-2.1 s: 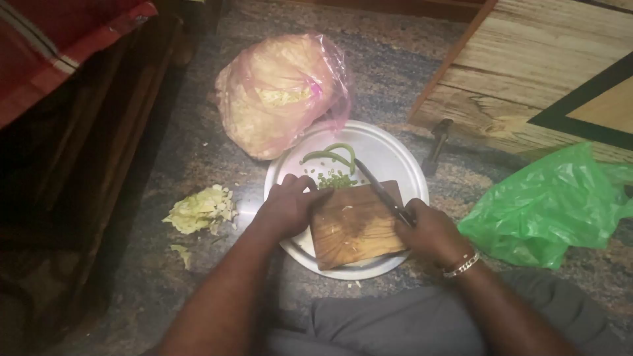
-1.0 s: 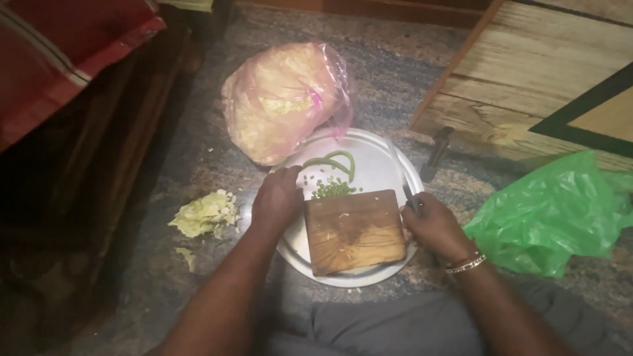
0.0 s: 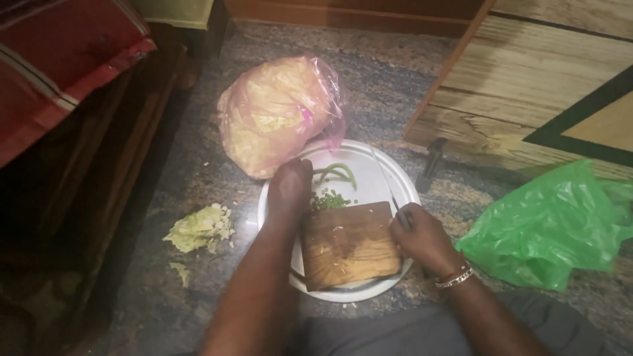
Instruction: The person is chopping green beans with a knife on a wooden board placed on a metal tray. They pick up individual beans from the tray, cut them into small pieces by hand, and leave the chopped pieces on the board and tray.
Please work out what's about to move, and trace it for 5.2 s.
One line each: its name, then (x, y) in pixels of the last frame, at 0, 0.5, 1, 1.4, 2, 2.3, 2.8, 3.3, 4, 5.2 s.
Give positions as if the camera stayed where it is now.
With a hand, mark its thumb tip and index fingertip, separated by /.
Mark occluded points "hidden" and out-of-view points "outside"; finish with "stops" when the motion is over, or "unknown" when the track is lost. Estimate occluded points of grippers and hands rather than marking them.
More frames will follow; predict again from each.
dark kitchen knife: (393, 195) (372, 203) (340, 256) (330, 255) (320, 259) (323, 261) (350, 224) (349, 228) (337, 231) (311, 259)
green bean: (327, 169) (299, 235) (287, 248) (279, 253) (280, 250) (279, 250) (278, 255) (264, 239) (249, 220) (276, 243)
left hand: (304, 176)/(305, 174) (288, 258)/(291, 235) (288, 265)/(287, 242) (280, 260)/(287, 240) (278, 254)/(286, 246) (280, 258)/(285, 243) (286, 256)/(285, 248) (276, 236)/(275, 235) (249, 227)/(242, 217) (276, 248)/(280, 238)
right hand: (392, 223)/(397, 220) (381, 239)/(389, 240) (360, 289)/(368, 282) (351, 291)/(360, 288) (334, 290)/(347, 288) (337, 291)/(350, 290) (359, 260)/(364, 263) (354, 261)/(366, 268) (349, 263)/(359, 265) (320, 285)/(327, 271)

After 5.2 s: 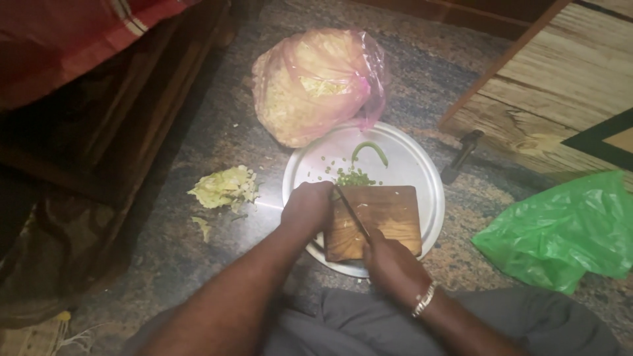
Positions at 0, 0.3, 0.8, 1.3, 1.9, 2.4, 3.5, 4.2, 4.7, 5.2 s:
left hand: (326, 207)/(330, 198) (328, 204)/(330, 199) (324, 200)/(328, 197) (323, 204)/(328, 198) (323, 200)/(325, 201) stops
right hand: (366, 247)/(370, 236) (378, 250)/(388, 256) (370, 254)/(380, 255) (368, 257)/(378, 257) (369, 252)/(379, 253) (364, 249)/(371, 246) (374, 247)/(382, 247) (378, 252)/(388, 255) (379, 254)/(388, 254) (385, 252)/(394, 251)

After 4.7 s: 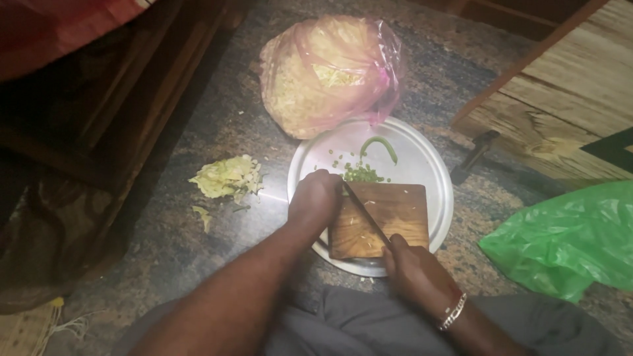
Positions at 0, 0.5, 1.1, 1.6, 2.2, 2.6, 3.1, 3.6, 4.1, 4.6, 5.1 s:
left hand: (334, 189)/(336, 190) (332, 191)/(333, 194) (337, 198)/(335, 192) (342, 201)/(337, 192) (335, 188)/(333, 191) (335, 192)/(335, 194) (339, 197)/(338, 193) (335, 195)/(334, 193) stops
right hand: (387, 253)/(395, 253) (393, 251)/(402, 250) (391, 252)/(399, 251) (388, 253)/(398, 253) (388, 254)/(397, 253) (391, 258)/(396, 253) (379, 243)/(386, 241) (387, 254)/(395, 253) (375, 240)/(382, 237) (383, 250)/(392, 248) (376, 241)/(383, 240)

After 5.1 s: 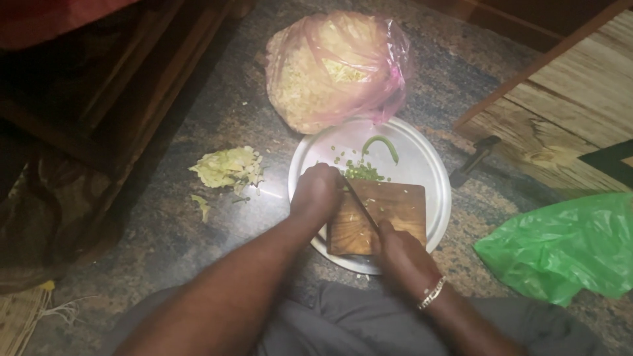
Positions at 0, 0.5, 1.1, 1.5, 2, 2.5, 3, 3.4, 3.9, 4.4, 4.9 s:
right hand: (376, 237)/(383, 237) (385, 245)/(392, 247) (372, 240)/(376, 232) (383, 244)/(393, 244) (381, 248)/(387, 244) (380, 243)/(389, 245) (381, 250)/(389, 249) (373, 238)/(381, 233) (383, 247)/(390, 244) (374, 240)/(380, 230) (380, 247)/(387, 245)

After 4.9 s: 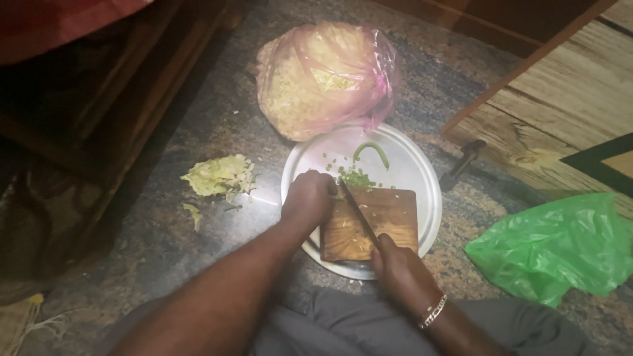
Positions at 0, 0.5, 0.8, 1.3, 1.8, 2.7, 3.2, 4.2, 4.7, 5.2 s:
right hand: (375, 253)/(381, 250) (369, 245)/(375, 240) (377, 249)/(384, 249) (374, 254)/(382, 252) (374, 252)/(380, 246) (374, 249)/(382, 250) (371, 252)/(376, 243) (371, 253)/(377, 244) (367, 247)/(373, 237) (376, 251)/(382, 246)

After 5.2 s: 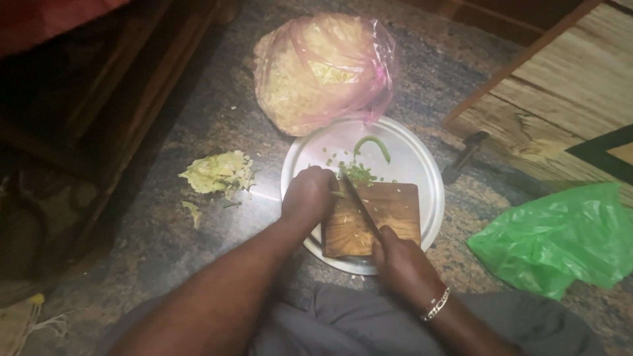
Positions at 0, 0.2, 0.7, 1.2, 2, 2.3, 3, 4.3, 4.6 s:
right hand: (376, 245)/(382, 241) (383, 241)/(387, 239) (376, 249)/(382, 246) (367, 242)/(374, 228) (374, 248)/(381, 241) stops

